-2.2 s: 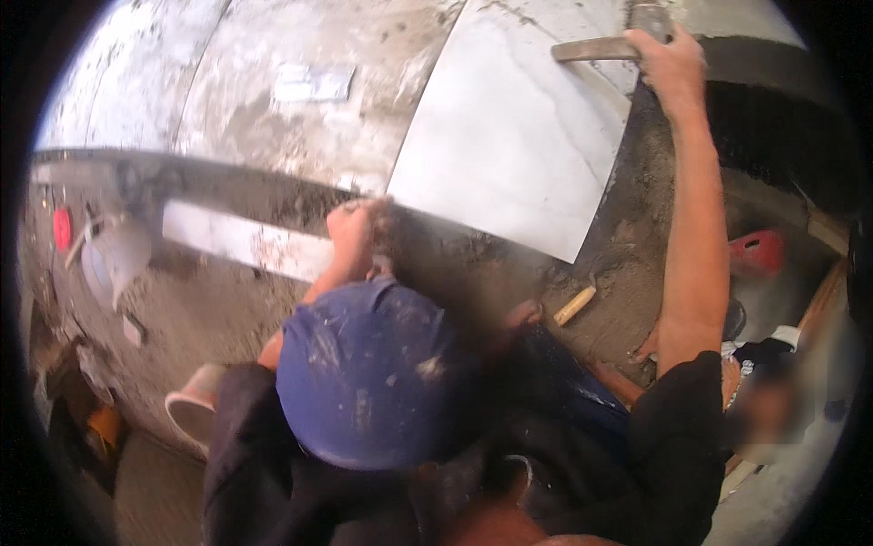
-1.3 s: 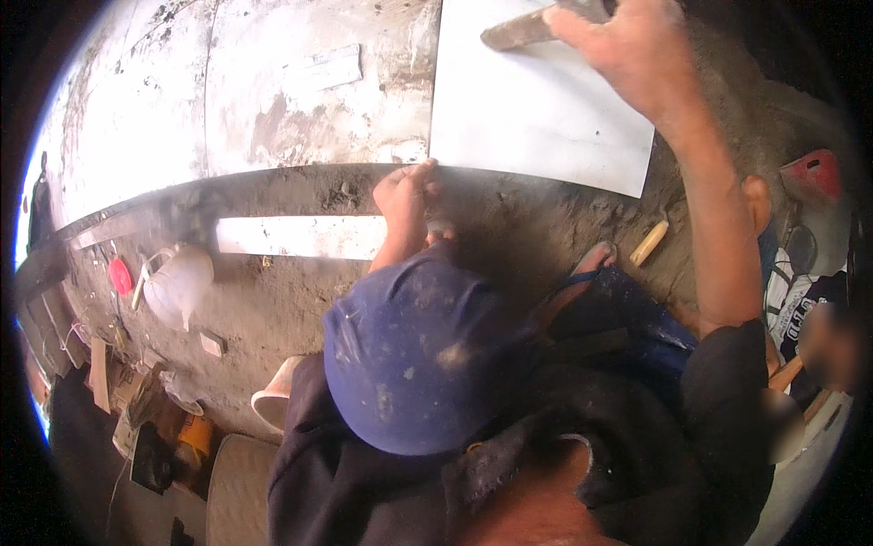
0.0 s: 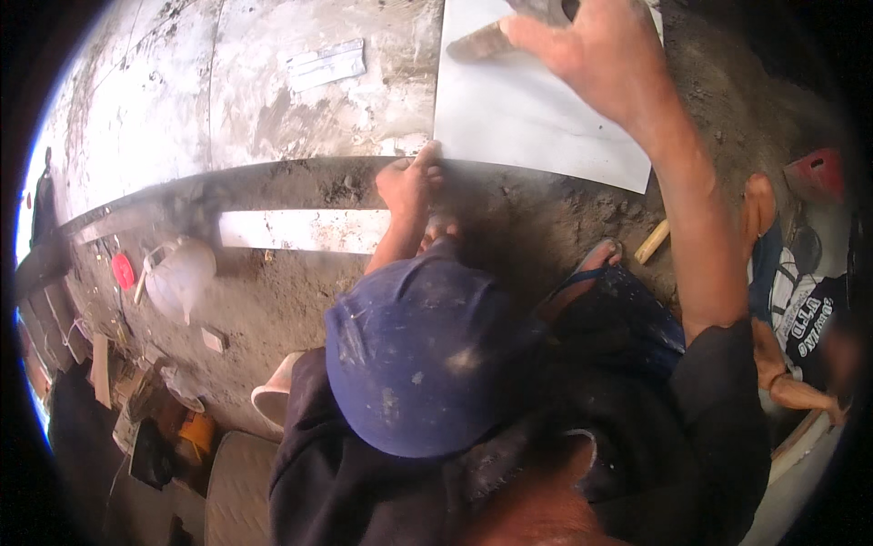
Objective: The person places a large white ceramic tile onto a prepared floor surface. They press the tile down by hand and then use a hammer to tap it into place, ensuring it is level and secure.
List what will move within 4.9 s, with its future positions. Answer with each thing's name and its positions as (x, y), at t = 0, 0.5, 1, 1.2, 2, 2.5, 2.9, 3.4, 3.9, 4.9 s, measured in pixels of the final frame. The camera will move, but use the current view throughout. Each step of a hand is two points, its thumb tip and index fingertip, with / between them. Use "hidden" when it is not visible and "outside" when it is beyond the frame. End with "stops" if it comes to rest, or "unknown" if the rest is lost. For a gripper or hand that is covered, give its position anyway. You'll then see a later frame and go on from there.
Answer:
hammer with wooden handle: (507, 30) (517, 34) outside outside (506, 13) (566, 100) (524, 120) (580, 6) outside (729, 42)
left hand: (430, 143)/(433, 164) (432, 151)/(433, 169) (431, 153)/(432, 175) (432, 154)/(433, 176) (432, 152)/(429, 168) (469, 13)/outside (468, 5)/outside outside outside outside
right hand: (489, 22)/outside (518, 44)/(530, 14) outside outside (504, 38)/(531, 11) (568, 134)/(590, 94) (524, 162)/(545, 98) (560, 33)/(595, 3) (575, 32)/outside (721, 30)/(727, 41)

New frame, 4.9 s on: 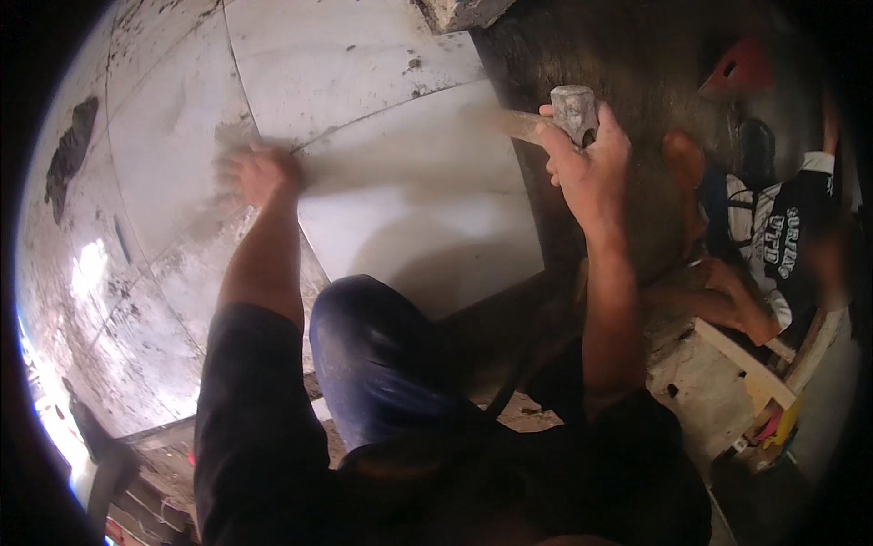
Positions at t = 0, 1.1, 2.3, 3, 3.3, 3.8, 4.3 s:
hammer with wooden handle: (552, 123) (538, 93) (532, 79) (538, 81) (518, 89) (484, 105) (465, 86)
left hand: (253, 141)/(222, 154) (254, 141)/(223, 154) (257, 141)/(223, 154) (296, 129)/(247, 117) (404, 134)/(370, 98) (411, 129)/(376, 94) (337, 198)/(294, 176)
right hand: (536, 124)/(553, 114) (540, 90)/(551, 77) (536, 70)/(546, 62) (567, 43)/(577, 41) (530, 53)/(542, 43) (497, 76)/(508, 55) (472, 43)/(490, 24)

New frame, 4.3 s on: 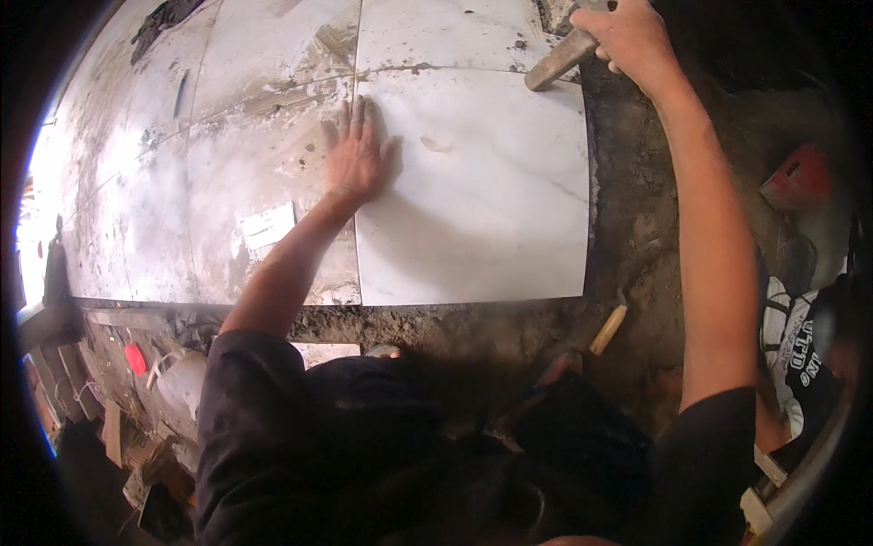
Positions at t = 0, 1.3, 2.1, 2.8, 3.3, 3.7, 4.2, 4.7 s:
hammer with wooden handle: (570, 49) (561, 102) (505, 142) (422, 185) (496, 62) (447, 53) (409, 45) (488, 56)
left hand: (400, 138)/(369, 99) (396, 152)/(342, 109) (367, 288)/(297, 251) (361, 259)/(289, 250) (389, 126)/(357, 95) (380, 133)/(354, 98) (365, 131)/(305, 108) (365, 124)/(304, 100)
right hand: (587, 8)/(603, 8) (578, 67)/(596, 49) (506, 142)/(530, 101) (422, 213)/(442, 175) (488, 72)/(517, 44) (455, 41)/(482, 21) (408, 42)/(439, 18) (497, 16)/(514, 5)

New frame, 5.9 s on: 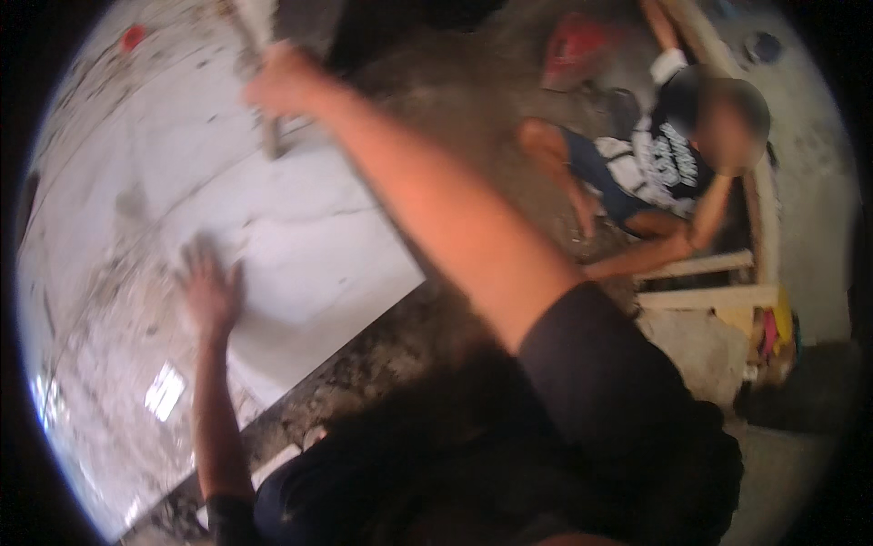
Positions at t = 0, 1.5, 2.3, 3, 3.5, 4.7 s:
hammer with wooden handle: (266, 98) (256, 123) (156, 238) (139, 239) (161, 276) (198, 191)
left hand: (235, 263)/(204, 234) (196, 320)/(149, 303) (196, 301)/(133, 295) (188, 294)/(130, 292) stops
right hand: (249, 95)/(266, 82) (237, 111)/(253, 92) (135, 214)/(148, 185) (120, 214)/(130, 193) (138, 271)/(153, 227) (193, 211)/(214, 172)

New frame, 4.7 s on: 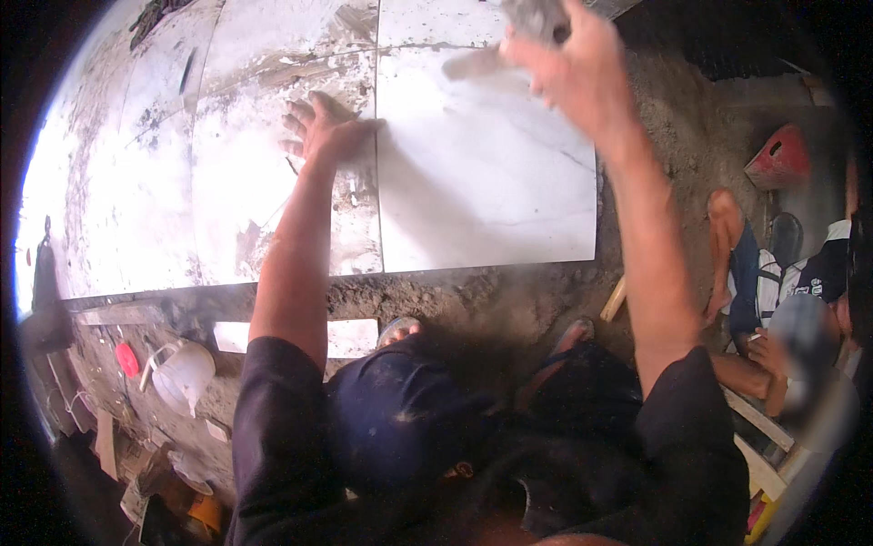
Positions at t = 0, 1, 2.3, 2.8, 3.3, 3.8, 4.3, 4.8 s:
hammer with wooden handle: (507, 44) (547, 50) (634, 52) (632, 53) (635, 57) (632, 52) (612, 49) (625, 51)
right hand: (501, 54)/(526, 41) (534, 65)/(562, 48) (631, 56)/(649, 59) (636, 51)/(641, 53) (645, 29)/(646, 31) (651, 29)/(656, 34) (630, 25)/(631, 25) (641, 28)/(646, 31)

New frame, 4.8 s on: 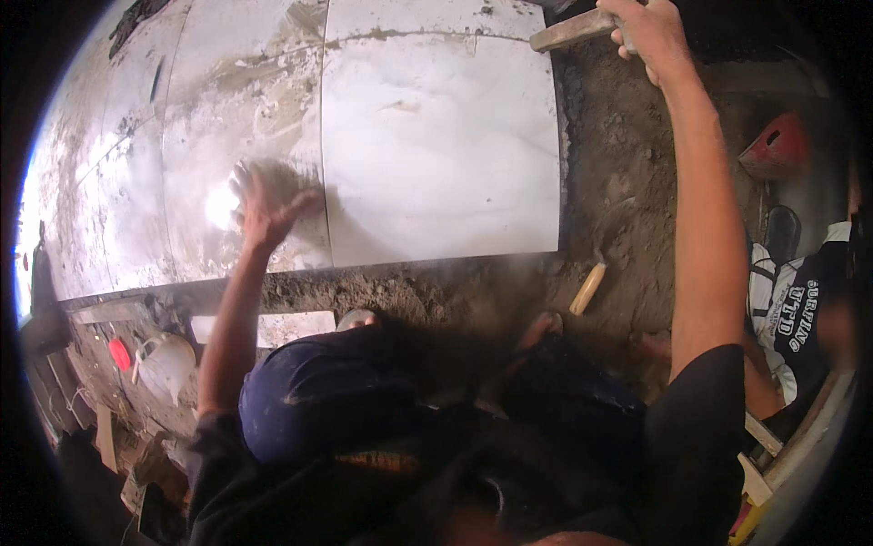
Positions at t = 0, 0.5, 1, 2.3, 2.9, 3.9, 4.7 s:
hammer with wooden handle: (589, 25) (570, 45) (520, 72) (362, 206) (473, 345) (481, 341) (659, 276)
left hand: (317, 198)/(248, 163) (337, 249)/(264, 223) (336, 250)/(259, 221) (334, 227)/(255, 207) (336, 219)/(265, 175) (331, 218)/(260, 178) (452, 137)/(445, 77)
right hand: outside/(614, 2) (579, 19)/(589, 20) (537, 36)/(551, 32) (347, 239)/(349, 181) (504, 413)/(492, 407) (500, 404)/(487, 395) (643, 295)/(660, 273)

